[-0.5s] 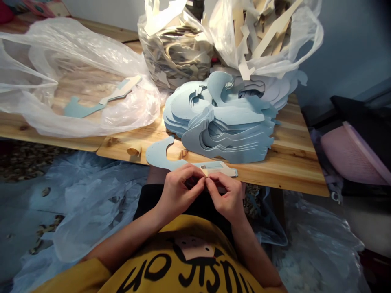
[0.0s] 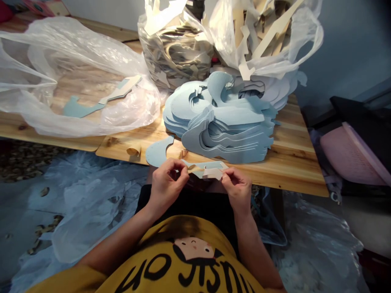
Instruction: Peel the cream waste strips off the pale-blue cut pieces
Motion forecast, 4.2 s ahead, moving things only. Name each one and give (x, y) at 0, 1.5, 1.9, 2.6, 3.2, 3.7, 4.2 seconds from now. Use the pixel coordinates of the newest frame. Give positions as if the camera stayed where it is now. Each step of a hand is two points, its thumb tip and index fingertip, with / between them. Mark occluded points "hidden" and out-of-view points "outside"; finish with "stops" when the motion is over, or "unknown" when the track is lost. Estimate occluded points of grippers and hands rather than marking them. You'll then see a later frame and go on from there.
pale-blue curved cut piece: (185, 164) (182, 164) (182, 165) (186, 160) (75, 93) (59, 63) (59, 63)
cream angular strip: (206, 170) (197, 170) (198, 169) (205, 153) (116, 91) (116, 87) (116, 87)
left hand: (186, 169)/(186, 172) (180, 162)/(177, 166) (181, 163)/(177, 158) (162, 155)/(176, 146) (93, 97)/(97, 93) (151, 77)/(158, 75) unknown
right hand: (222, 175)/(219, 179) (207, 176)/(203, 168) (206, 176)/(201, 170) (223, 174)/(246, 160) (215, 173)/(218, 164) (216, 161)/(214, 156) (324, 95)/(315, 97)

